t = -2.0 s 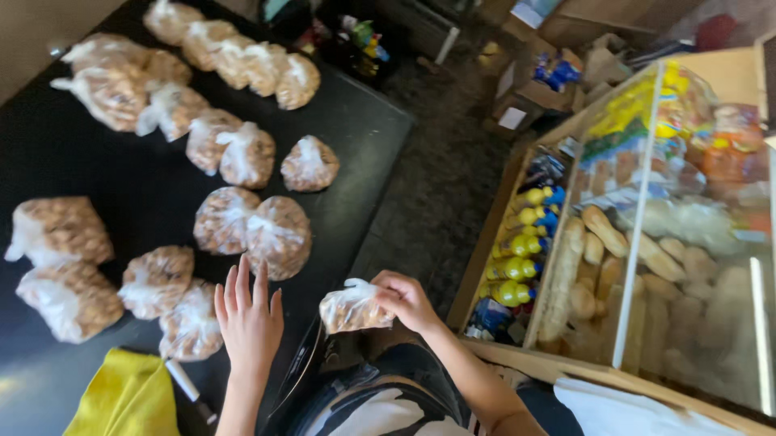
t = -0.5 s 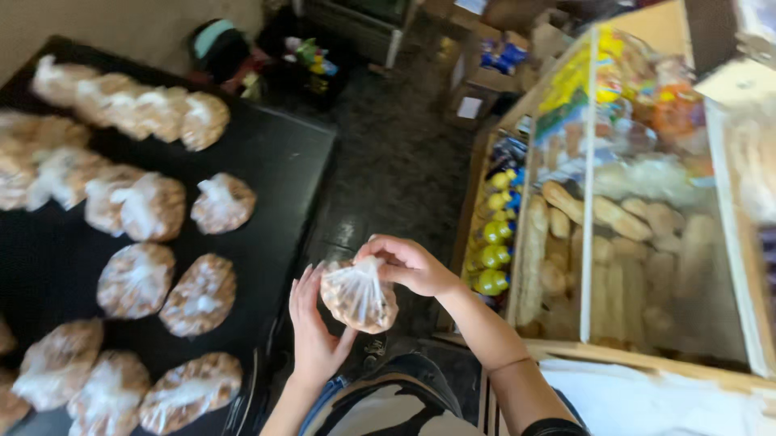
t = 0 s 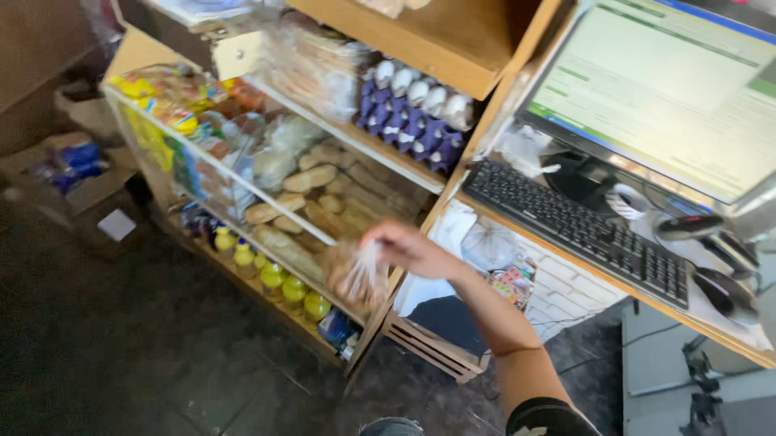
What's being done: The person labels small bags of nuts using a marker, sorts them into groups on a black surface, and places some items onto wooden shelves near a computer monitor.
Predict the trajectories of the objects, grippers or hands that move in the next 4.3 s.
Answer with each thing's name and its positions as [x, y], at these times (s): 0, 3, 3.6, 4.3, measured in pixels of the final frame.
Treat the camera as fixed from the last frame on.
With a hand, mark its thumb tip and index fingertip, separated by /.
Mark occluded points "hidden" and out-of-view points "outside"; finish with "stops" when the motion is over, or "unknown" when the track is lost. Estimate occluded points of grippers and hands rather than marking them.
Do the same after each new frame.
left hand: [350, 396]/[343, 381] outside outside outside

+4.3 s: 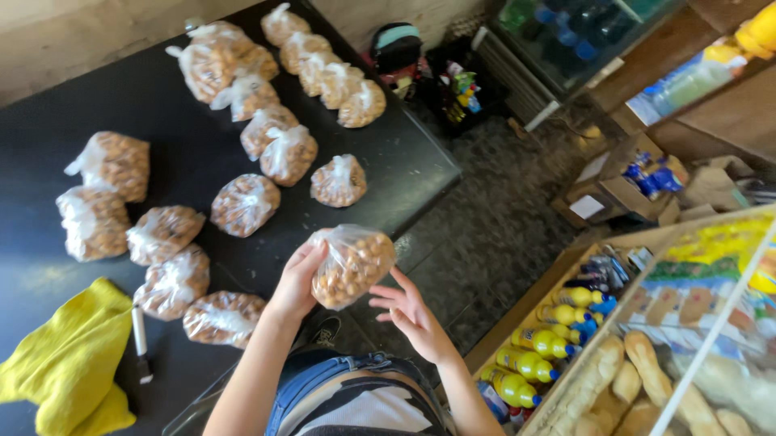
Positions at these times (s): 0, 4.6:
right hand: [394, 310]/[393, 269] outside

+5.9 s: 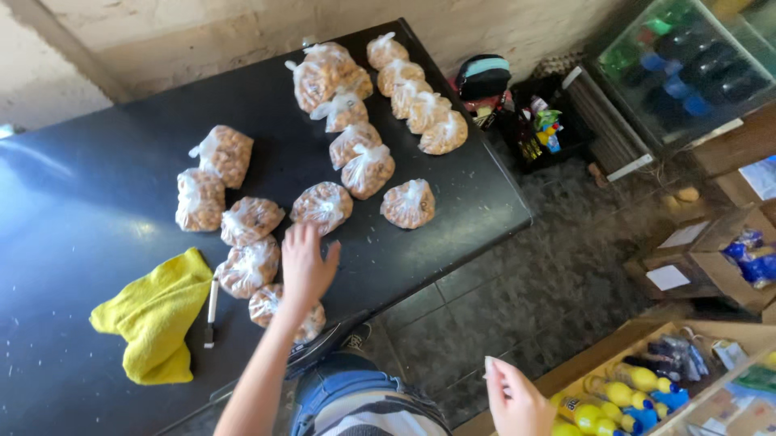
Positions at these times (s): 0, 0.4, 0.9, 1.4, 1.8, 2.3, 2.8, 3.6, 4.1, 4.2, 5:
small clear bag of nuts: [321, 207] [327, 205] [349, 230] [428, 276] [509, 356] [501, 393] [515, 419] outside outside outside [417, 317]
left hand: [336, 243]/[324, 226] [326, 214]/[317, 205] [339, 219]/[343, 224] [416, 275]/[418, 273] [493, 369]/[507, 366] [502, 399]/[485, 395] [509, 419]/[502, 409] [537, 391]/[521, 398] outside outside [416, 321]/[427, 293]
right hand: [492, 364]/[493, 361] [467, 369]/[466, 362] [468, 375]/[467, 368] [472, 378]/[473, 371] [499, 377]/[490, 385] [510, 412]/[489, 421] outside outside/[548, 396] outside outside [435, 312]/[432, 309]

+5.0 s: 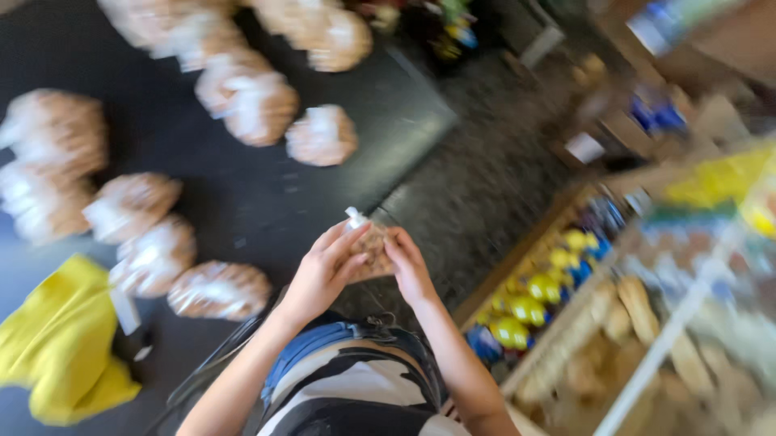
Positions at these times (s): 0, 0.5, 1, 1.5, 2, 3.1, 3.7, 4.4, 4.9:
small clear bag of nuts: [367, 249] [286, 226] [278, 229] [278, 229] [284, 222] [278, 227] stops
white marker pen: hidden [137, 302] [285, 307] [342, 224] [304, 224] [286, 226] [286, 224] [290, 233] [290, 235]
black marker cap: hidden hidden [280, 324] [280, 280] [276, 230] stops
left hand: [365, 256]/[368, 224] [170, 323]/[136, 329] [287, 329]/[275, 324] [302, 281]/[278, 275] [298, 244]/[275, 225] stops
right hand: [385, 239]/[382, 237] [295, 208]/[291, 203] [282, 315]/[269, 309] [356, 219]/[353, 216] [312, 225]/[310, 224] [302, 225]/[301, 225] [309, 221]/[307, 220] [310, 228]/[308, 230] [309, 232]/[307, 233]

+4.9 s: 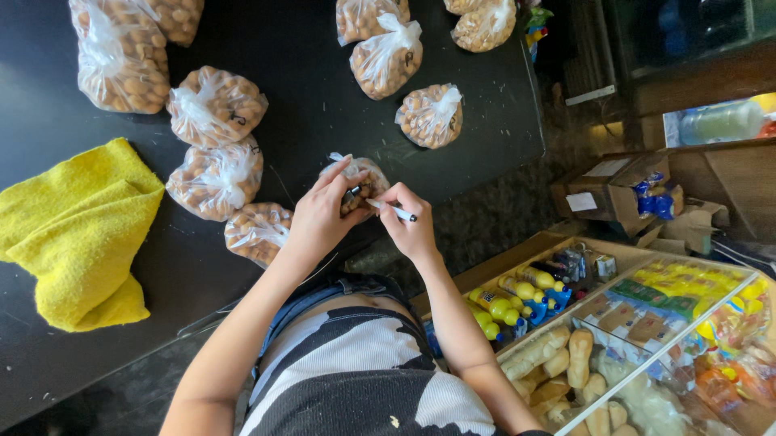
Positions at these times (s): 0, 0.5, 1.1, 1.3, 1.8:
white marker pen: [392, 210] [394, 202] [393, 210] [402, 209] [410, 257]
black marker cap: [352, 193] [351, 193] [350, 192] [352, 194] [363, 266]
left hand: [365, 215]/[357, 181] [366, 214]/[360, 179] [364, 215]/[355, 184] [370, 215]/[355, 191] [378, 278]/[359, 263]
right hand: [382, 203]/[379, 202] [388, 196]/[384, 195] [383, 202]/[379, 204] [394, 200]/[388, 201] [436, 241]/[407, 257]

